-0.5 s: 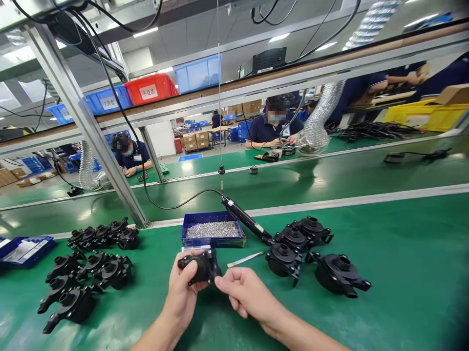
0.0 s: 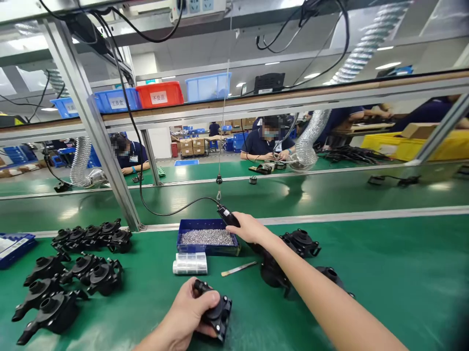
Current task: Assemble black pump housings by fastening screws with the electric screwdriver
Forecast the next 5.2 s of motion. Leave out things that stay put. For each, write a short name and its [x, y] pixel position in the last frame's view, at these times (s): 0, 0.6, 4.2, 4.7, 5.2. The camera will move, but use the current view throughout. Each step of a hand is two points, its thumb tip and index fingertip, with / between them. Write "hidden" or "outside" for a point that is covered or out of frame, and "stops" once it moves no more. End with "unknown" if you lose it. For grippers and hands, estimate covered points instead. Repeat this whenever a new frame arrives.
black electric screwdriver: [236, 224] [212, 237] [296, 241] [241, 209] [231, 215]
black pump housing: [213, 310] [219, 315] [228, 307] hidden hidden
left hand: [220, 291]/[211, 294] [222, 296]/[212, 293] [235, 290]/[227, 289] unknown
right hand: [227, 225]/[231, 222] [197, 232]/[203, 224] [267, 221]/[274, 217] [222, 214]/[228, 211] [226, 214]/[225, 213]

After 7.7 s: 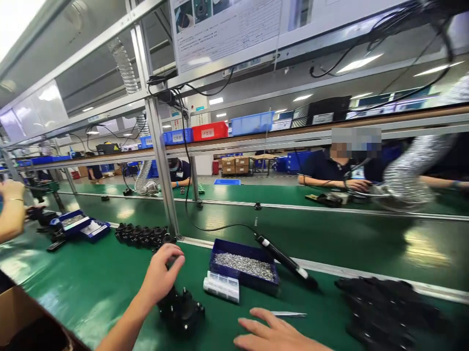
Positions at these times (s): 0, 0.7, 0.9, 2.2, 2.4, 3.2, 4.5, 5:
black pump housing: hidden outside outside outside outside outside [244, 300] [246, 298]
black pump housing: [149, 264] [160, 257] stops

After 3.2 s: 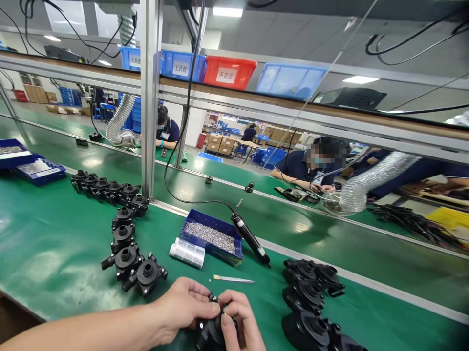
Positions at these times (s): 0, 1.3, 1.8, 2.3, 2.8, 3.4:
black electric screwdriver: [250, 239] [250, 239] [250, 239] [250, 239] [250, 239] [268, 249]
black pump housing: [214, 331] [212, 272] [217, 272] [217, 274] [214, 309] [217, 316]
left hand: [224, 310]/[208, 294] [210, 273]/[191, 239] [216, 280]/[193, 242] [214, 281]/[192, 243] [222, 302]/[210, 271] [222, 313]/[211, 278]
right hand: [225, 313]/[223, 319] [225, 288]/[215, 286] [225, 293]/[214, 286] [226, 294]/[218, 291] [244, 231]/[256, 215] [255, 232]/[263, 223]

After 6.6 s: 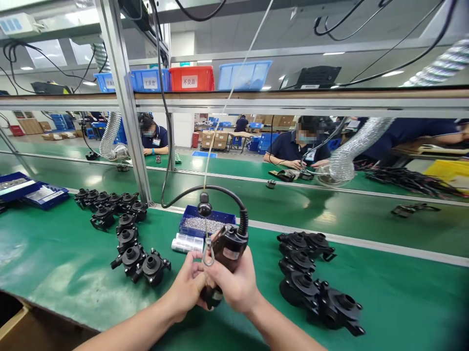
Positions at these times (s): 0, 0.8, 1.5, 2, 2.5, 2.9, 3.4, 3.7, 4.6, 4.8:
black electric screwdriver: [226, 261] [245, 225] stops
black pump housing: [210, 292] [229, 301] [231, 303] [216, 297] [213, 305] [233, 302] [245, 296] [247, 296] [240, 298] [239, 296]
left hand: [217, 268]/[211, 260] [210, 271]/[213, 277] [218, 284]/[209, 287] [220, 276]/[204, 288] [215, 288]/[206, 291] [208, 285]/[212, 288] [214, 288]/[222, 290] [222, 291]/[226, 302] [228, 289]/[225, 295] [226, 290]/[227, 292]
right hand: [203, 260]/[209, 258] [215, 217]/[215, 214] [218, 237]/[218, 245] [216, 275]/[214, 281] [223, 292]/[216, 290] [235, 275]/[229, 277] [246, 258]/[244, 261] [248, 263]/[245, 263] [240, 278]/[234, 276] [236, 279]/[231, 277]

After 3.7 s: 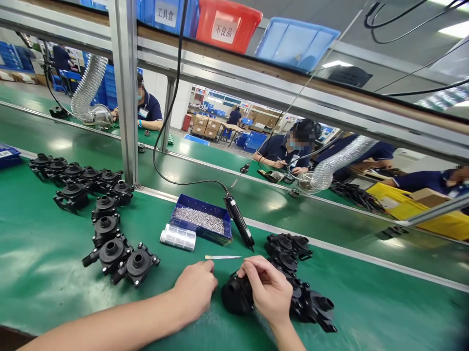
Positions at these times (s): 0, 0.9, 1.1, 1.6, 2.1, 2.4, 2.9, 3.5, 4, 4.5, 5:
black pump housing: [238, 294] [232, 296] [230, 294] [237, 291] [239, 294] [236, 299] [233, 296] [222, 283] [213, 270] [212, 248] [212, 248]
left hand: [212, 286]/[214, 297] [224, 289]/[219, 295] [220, 290]/[220, 291] [233, 350]/[229, 346] [224, 289]/[221, 300] [229, 288]/[221, 298] [226, 284]/[222, 290] [227, 261]/[223, 275] [229, 260]/[222, 261] [199, 234]/[211, 239] [196, 237]/[216, 242]
right hand: [247, 264]/[244, 264] [239, 280]/[235, 281] [236, 282]/[232, 281] [244, 269]/[243, 266] [251, 270]/[249, 269] [245, 279]/[243, 277] [240, 279]/[236, 278] [225, 263]/[221, 260] [231, 251]/[223, 254] [236, 272]/[228, 275] [237, 270]/[226, 272]

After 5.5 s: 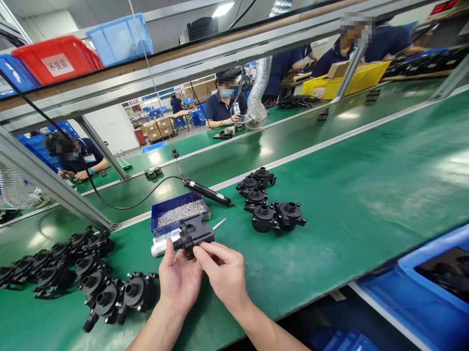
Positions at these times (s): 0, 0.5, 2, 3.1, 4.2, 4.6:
black electric screwdriver: [207, 193] [207, 193] [183, 206] [186, 205] [185, 221] [182, 220]
black pump housing: [193, 236] [192, 242] [203, 257] [199, 257] [188, 251] [188, 253]
left hand: [172, 238]/[190, 230] [176, 240]/[183, 235] [206, 243]/[200, 244] [203, 242]/[195, 241] [189, 232]/[189, 236] [187, 233]/[187, 238]
right hand: [197, 248]/[192, 249] [203, 254]/[213, 271] [159, 211]/[165, 201] [163, 205]/[171, 201] [155, 244]/[165, 228] [156, 235]/[164, 228]

